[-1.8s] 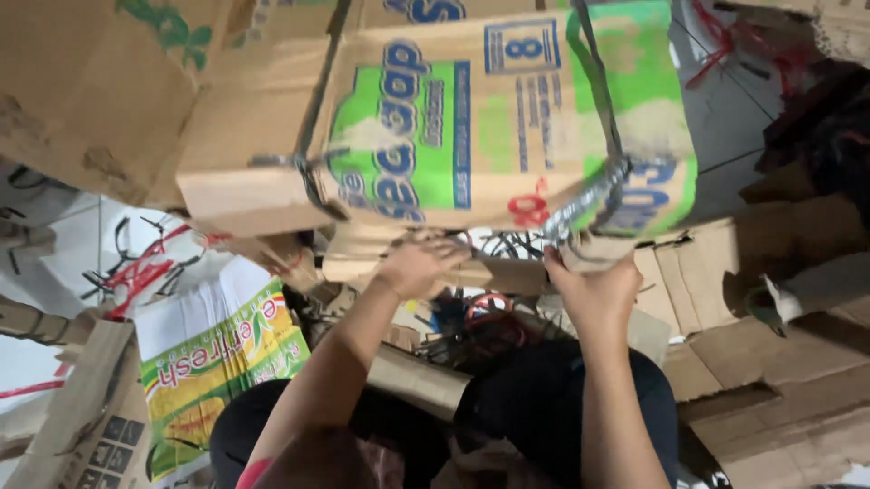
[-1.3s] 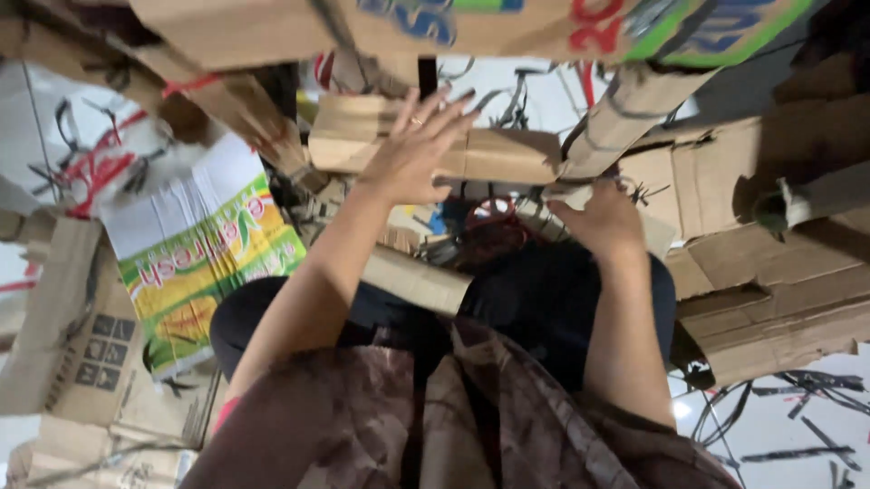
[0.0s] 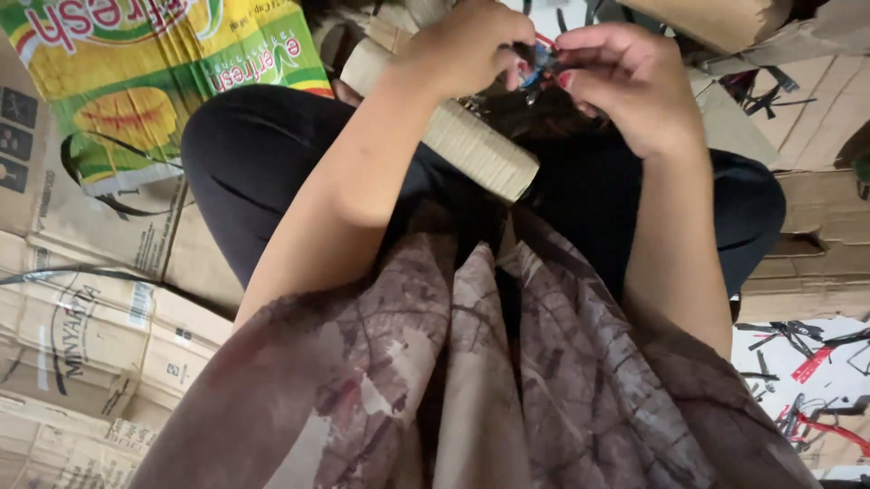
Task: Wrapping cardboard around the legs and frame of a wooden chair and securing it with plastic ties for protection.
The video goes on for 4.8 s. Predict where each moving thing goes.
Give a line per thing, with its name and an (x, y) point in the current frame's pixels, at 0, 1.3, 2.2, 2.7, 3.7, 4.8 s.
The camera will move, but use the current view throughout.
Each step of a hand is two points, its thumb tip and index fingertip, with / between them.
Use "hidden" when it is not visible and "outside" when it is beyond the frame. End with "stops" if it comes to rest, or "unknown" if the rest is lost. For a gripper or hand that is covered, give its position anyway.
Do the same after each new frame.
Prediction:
dark grey plastic tie strip: (536, 57) (460, 11) (511, 70) (535, 36) outside (458, 10)
red-handled scissors: (561, 87) (561, 87) (561, 87) (561, 87) (578, 97) (739, 253)
left hand: (507, 64)/(520, 65) outside/(486, 46) (448, 1)/outside outside outside outside
right hand: (567, 91)/(559, 48) (550, 124)/(561, 50) (529, 120)/(530, 132) (795, 79)/(777, 89) (589, 115)/(594, 94) (721, 288)/(710, 276)

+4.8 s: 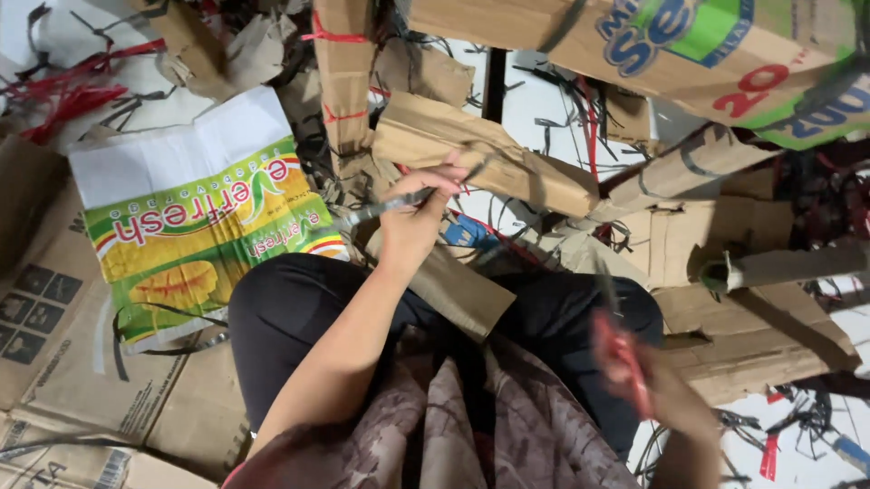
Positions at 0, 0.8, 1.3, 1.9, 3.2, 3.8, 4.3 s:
dark grey plastic tie strip: (397, 204) (458, 217) (395, 166) (468, 207) (462, 220) (454, 209) (466, 211)
red-handled scissors: (617, 346) (510, 284) (572, 275) (543, 287) (520, 302) hidden hidden
left hand: (451, 188)/(454, 193) (497, 211)/(480, 199) (304, 142)/(312, 115) (486, 207)/(495, 200) (487, 218)/(500, 209) (476, 218)/(475, 203) (488, 215)/(485, 208)
right hand: (605, 371)/(597, 363) (508, 279)/(485, 308) (614, 279)/(540, 296) (530, 277)/(517, 299) (544, 292)/(514, 338) (461, 256)/(473, 256) (491, 236)/(500, 228)

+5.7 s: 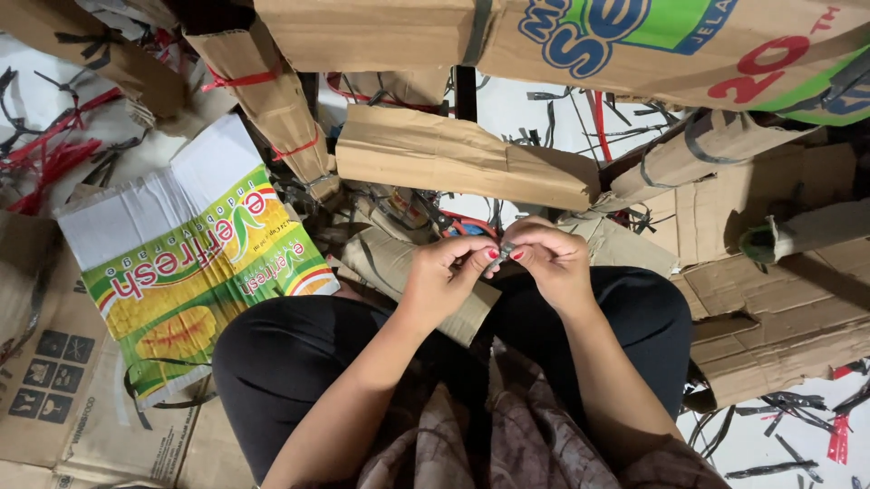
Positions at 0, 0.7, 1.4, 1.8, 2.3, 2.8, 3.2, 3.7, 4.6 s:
dark grey plastic tie strip: (502, 253) (494, 253) (487, 250) (486, 250) (485, 268) (483, 273) (482, 272) (482, 251) (484, 252)
left hand: (497, 251)/(500, 251) (494, 250)/(495, 243) (487, 250)/(485, 244) (484, 245)/(482, 242) (486, 245)/(484, 242) (487, 245)/(483, 243) (482, 248)/(476, 245) (478, 247)/(476, 245) (479, 242)/(476, 243)
right hand: (503, 250)/(505, 245) (496, 250)/(501, 243) (492, 249)/(492, 244) (490, 250)/(488, 246) (493, 246)/(488, 246) (495, 244)/(488, 249) (493, 240)/(484, 244) stops

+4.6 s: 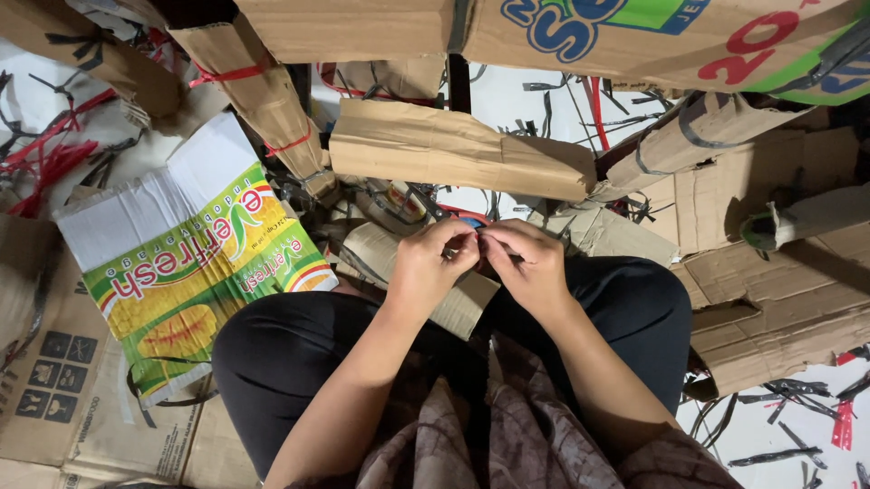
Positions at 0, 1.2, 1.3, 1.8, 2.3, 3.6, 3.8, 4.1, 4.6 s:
dark grey plastic tie strip: (480, 244) (484, 264) (485, 264) (489, 266) (496, 267) (489, 268) stops
left hand: (475, 234)/(472, 236) (479, 246)/(478, 242) (479, 247)/(479, 242) (480, 248)/(480, 245) (490, 249)/(483, 239) (489, 242)/(485, 238) stops
right hand: (488, 236)/(480, 234) (489, 245)/(490, 239) (490, 247)/(489, 240) (500, 246)/(495, 244) stops

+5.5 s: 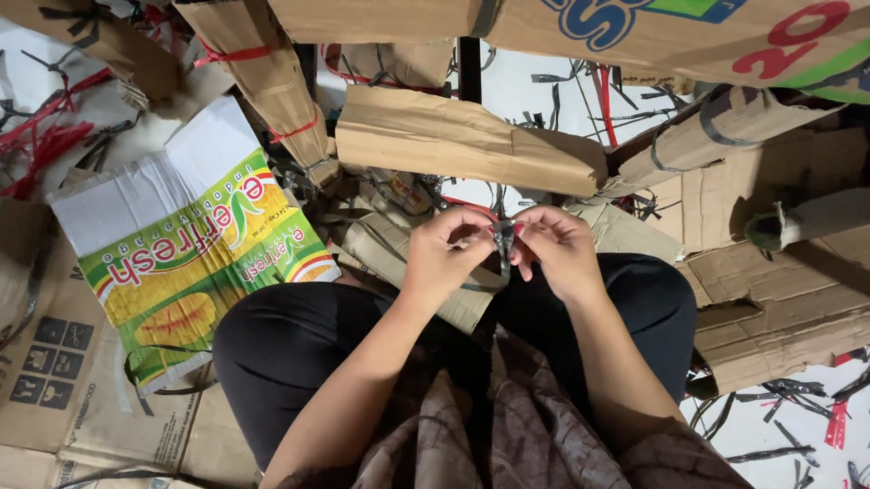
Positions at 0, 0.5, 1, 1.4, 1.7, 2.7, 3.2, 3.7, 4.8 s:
dark grey plastic tie strip: (504, 255) (495, 247) (499, 240) (498, 240) (485, 226) (438, 215) (458, 277) (457, 263) (525, 219)
left hand: (492, 236)/(494, 224) (496, 238)/(490, 229) (503, 237)/(494, 229) (498, 233)/(489, 231) (450, 202)/(446, 200) (350, 250)/(363, 267) (454, 267)/(447, 291) (444, 267)/(427, 272) (562, 184)/(537, 165)
right hand: (520, 227)/(515, 227) (498, 237)/(499, 227) (507, 236)/(503, 226) (510, 238)/(502, 230) (540, 216)/(534, 213) (523, 217)/(521, 228) (529, 211)/(515, 217) (496, 226)/(490, 247) (542, 184)/(527, 187)

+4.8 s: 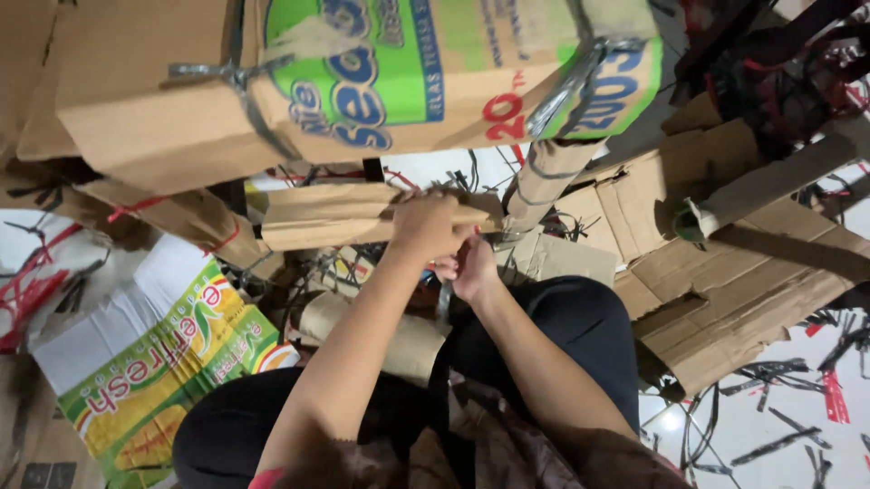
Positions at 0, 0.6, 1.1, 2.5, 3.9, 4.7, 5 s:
dark grey plastic tie strip: (455, 265) (453, 242) (455, 215) (456, 206) (459, 216) (457, 226) (455, 227)
left hand: (471, 228)/(450, 215) (455, 183)/(444, 187) (464, 185)/(468, 177) (460, 206)/(457, 215) (459, 246)/(477, 237) (462, 253)/(477, 249) (465, 255)/(476, 257)
right hand: (467, 227)/(451, 234) (453, 209)/(455, 216) (458, 208)/(458, 217) (472, 196)/(467, 217) (479, 250)/(478, 254) (472, 244)/(470, 233) (471, 238)/(467, 233)

